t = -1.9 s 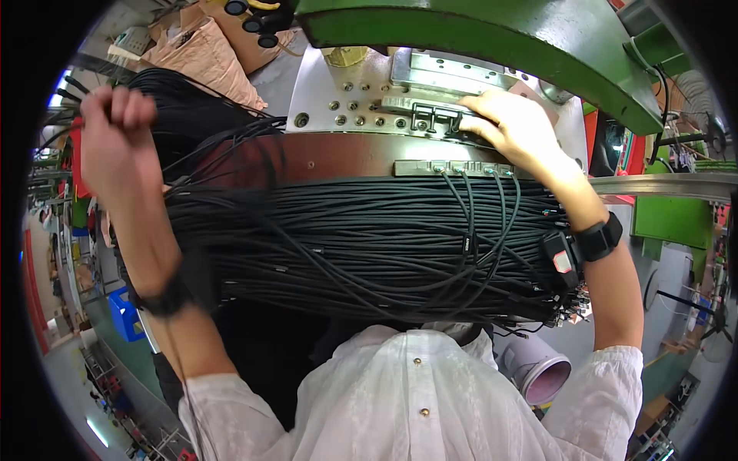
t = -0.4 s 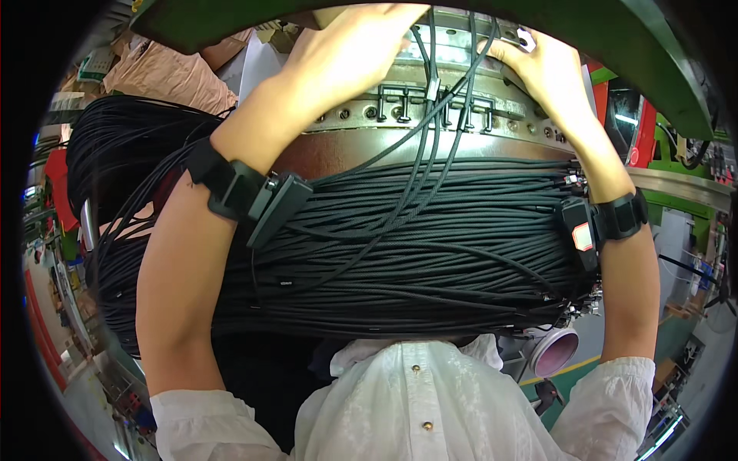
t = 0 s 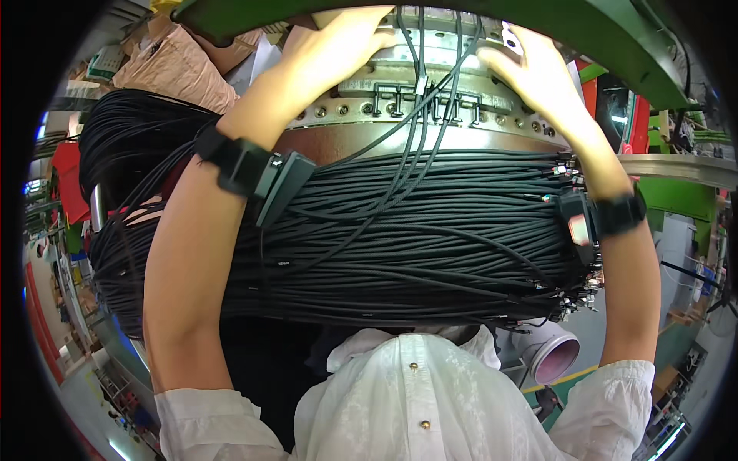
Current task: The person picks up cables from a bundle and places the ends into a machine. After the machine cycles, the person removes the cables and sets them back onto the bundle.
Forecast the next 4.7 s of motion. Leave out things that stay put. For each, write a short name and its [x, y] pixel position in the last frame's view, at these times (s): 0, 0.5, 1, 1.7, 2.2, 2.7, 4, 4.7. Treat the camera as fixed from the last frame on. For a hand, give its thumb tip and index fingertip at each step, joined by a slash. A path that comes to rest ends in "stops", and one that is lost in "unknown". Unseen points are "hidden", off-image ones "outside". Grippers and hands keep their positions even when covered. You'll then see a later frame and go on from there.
bunch of black cables: hidden hidden hidden hidden hidden hidden [356, 183] [433, 350]
left hand: [388, 47]/[381, 36] [343, 382]/[355, 365] [340, 346]/[346, 340] [316, 314]/[315, 303] [319, 302]/[317, 290] [329, 306]/[325, 293] [351, 192]/[347, 175] [512, 306]/[509, 312]
right hand: [506, 62]/[506, 51] [508, 35]/[504, 26] [504, 13]/[506, 8] [639, 286]/[642, 276] [507, 302]/[513, 290] [530, 306]/[536, 291] [622, 244]/[637, 230] [492, 268]/[477, 251]

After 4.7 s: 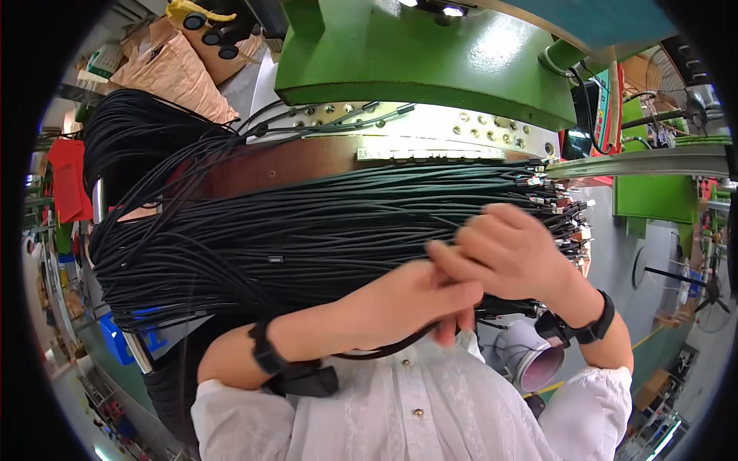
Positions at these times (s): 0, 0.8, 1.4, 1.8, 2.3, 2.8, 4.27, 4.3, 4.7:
bunch of black cables: [415, 334] [380, 262] [366, 259] [367, 247] [291, 259] [353, 254] [396, 261] [393, 259] [393, 248]
left hand: [484, 291]/[484, 300] [394, 215]/[428, 230] [391, 191]/[421, 209] [392, 214]/[396, 237] [287, 182]/[326, 163] [362, 188]/[395, 204] [402, 210]/[420, 233] [404, 208]/[421, 231] [351, 155]/[373, 168]
right hand: [467, 264]/[452, 247] [434, 185]/[429, 167] [434, 195]/[436, 183] [409, 219]/[422, 221] [425, 161]/[431, 153] [408, 166]/[406, 153] [427, 173]/[422, 160] [431, 171]/[423, 157] [456, 168]/[460, 156]

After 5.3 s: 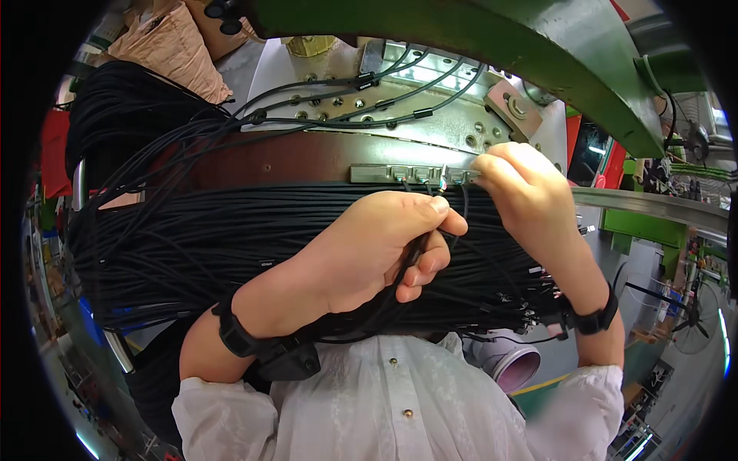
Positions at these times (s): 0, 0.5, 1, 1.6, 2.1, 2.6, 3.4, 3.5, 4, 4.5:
slotted metal fixture bar: hidden hidden hidden [389, 73] [412, 113] stops
bunch of black cables: [225, 124] [225, 124] [426, 148] [303, 204] [168, 149] hidden hidden hidden hidden hidden
bunch of black cables: [409, 265] [429, 264] [426, 284] [426, 284] [426, 284] [373, 157] [373, 181] [373, 183] [361, 186] [361, 186]
black plastic molding runner: hidden hidden hidden [390, 82] [419, 124] stops
left hand: [440, 200]/[456, 233] [375, 159]/[372, 147] [470, 88]/[484, 112] [290, 211]/[284, 306] [328, 161]/[350, 199] [448, 41]/[464, 56] [402, 46]/[404, 42] [404, 49]/[404, 45] [306, 355]/[310, 331] [283, 301]/[277, 286]
right hand: [475, 187]/[471, 168] [481, 188]/[481, 178] [492, 44]/[497, 47] [427, 97]/[423, 88] [447, 180]/[445, 164] [473, 43]/[466, 32] [483, 79]/[487, 67] [489, 77]/[493, 69] [604, 296]/[607, 282] [495, 310]/[503, 295]

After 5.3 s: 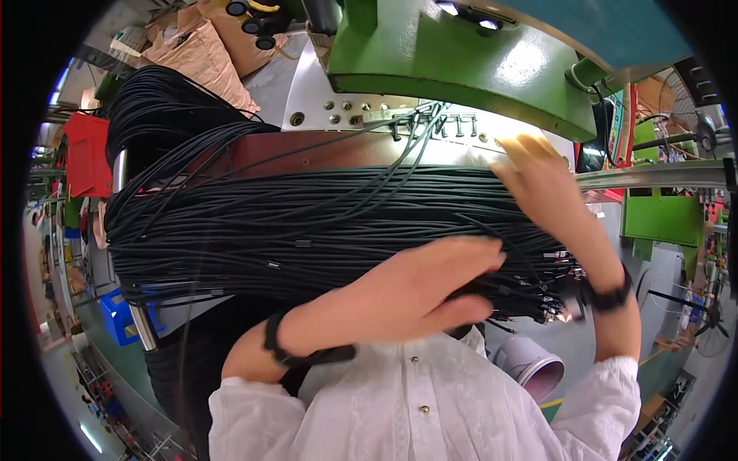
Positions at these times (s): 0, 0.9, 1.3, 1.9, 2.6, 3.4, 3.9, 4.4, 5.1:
slotted metal fixture bar: [421, 114] [421, 114] [421, 114] [443, 172] stops
bunch of black cables: hidden [491, 209] [460, 267] [420, 260] [420, 271] [406, 267] [422, 268] [426, 274] [432, 274]
left hand: [468, 315]/[481, 260] [498, 229]/[477, 224] [481, 255]/[497, 281] [430, 222]/[448, 232] [428, 232]/[432, 214] [397, 184]/[424, 197] [436, 208]/[456, 234] [395, 176]/[427, 179] [427, 197]/[447, 209]
right hand: [497, 172]/[493, 147] [523, 246]/[526, 180] [491, 219]/[482, 201] [467, 171]/[465, 157] [448, 239]/[441, 219] [442, 193]/[434, 176] [446, 209]/[441, 193] [458, 180]/[458, 174] [462, 181]/[453, 163]

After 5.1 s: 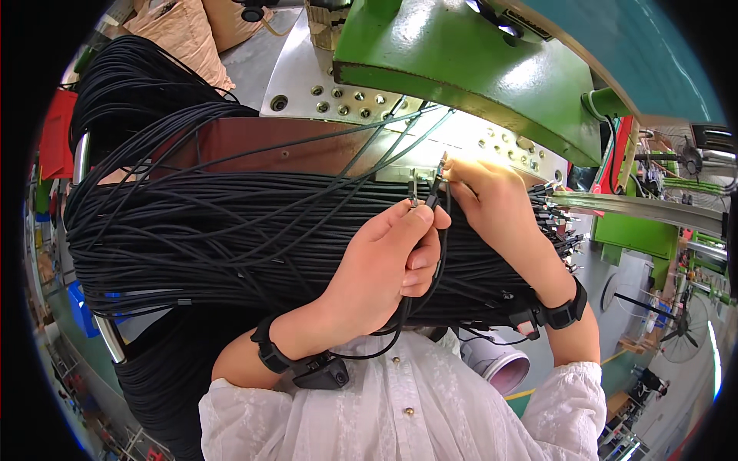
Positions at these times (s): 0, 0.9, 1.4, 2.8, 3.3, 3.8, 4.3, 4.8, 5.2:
slotted metal fixture bar: [436, 176] [436, 176] [436, 176] [433, 96] [455, 48] hidden hidden hidden hidden
bunch of black cables: [346, 179] [346, 179] [354, 163] [166, 133] hidden hidden hidden hidden hidden
bunch of black cables: [421, 288] [451, 244] [448, 273] [441, 228] [406, 170] [415, 190] stops
left hand: [425, 208]/[445, 223] [494, 268]/[477, 304] [446, 65]/[440, 88] [463, 174]/[464, 205] [459, 57]/[456, 76] [440, 56]/[438, 48] [352, 295]/[367, 251] [280, 300]/[275, 287] [287, 289]/[283, 276]
right hand: [456, 188]/[450, 169] [495, 206]/[494, 192] [502, 181]/[494, 169] [468, 125]/[461, 104] [502, 59]/[493, 30] [495, 88]/[499, 78] [593, 231]/[595, 200] [473, 308]/[477, 294] [471, 312]/[472, 297]

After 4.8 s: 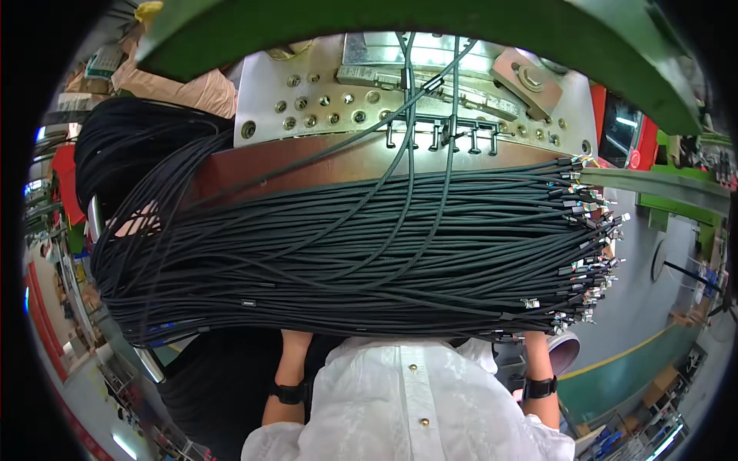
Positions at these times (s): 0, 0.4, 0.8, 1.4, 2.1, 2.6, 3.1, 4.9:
slotted metal fixture bar: [429, 88] [429, 88] [429, 88] [432, 105] [435, 122] [435, 184] stops
bunch of black cables: [409, 202] [409, 202] [409, 202] [227, 194] [231, 198] stops
bunch of black cables: hidden hidden hidden hidden [402, 217] [462, 299] [402, 299] [431, 276]
left hand: [310, 306]/[305, 294] [314, 296]/[310, 283] [393, 378]/[408, 336] [304, 151]/[301, 116] [422, 225]/[389, 232] [479, 297]/[488, 316] [404, 289]/[426, 298] [431, 254]/[457, 283]
right hand: [513, 296]/[517, 280] [512, 300]/[513, 284] [633, 251]/[634, 232] [649, 244]/[652, 222] [496, 134]/[478, 118] [490, 183]/[477, 162] [465, 193]/[465, 188] [478, 163]/[474, 144]

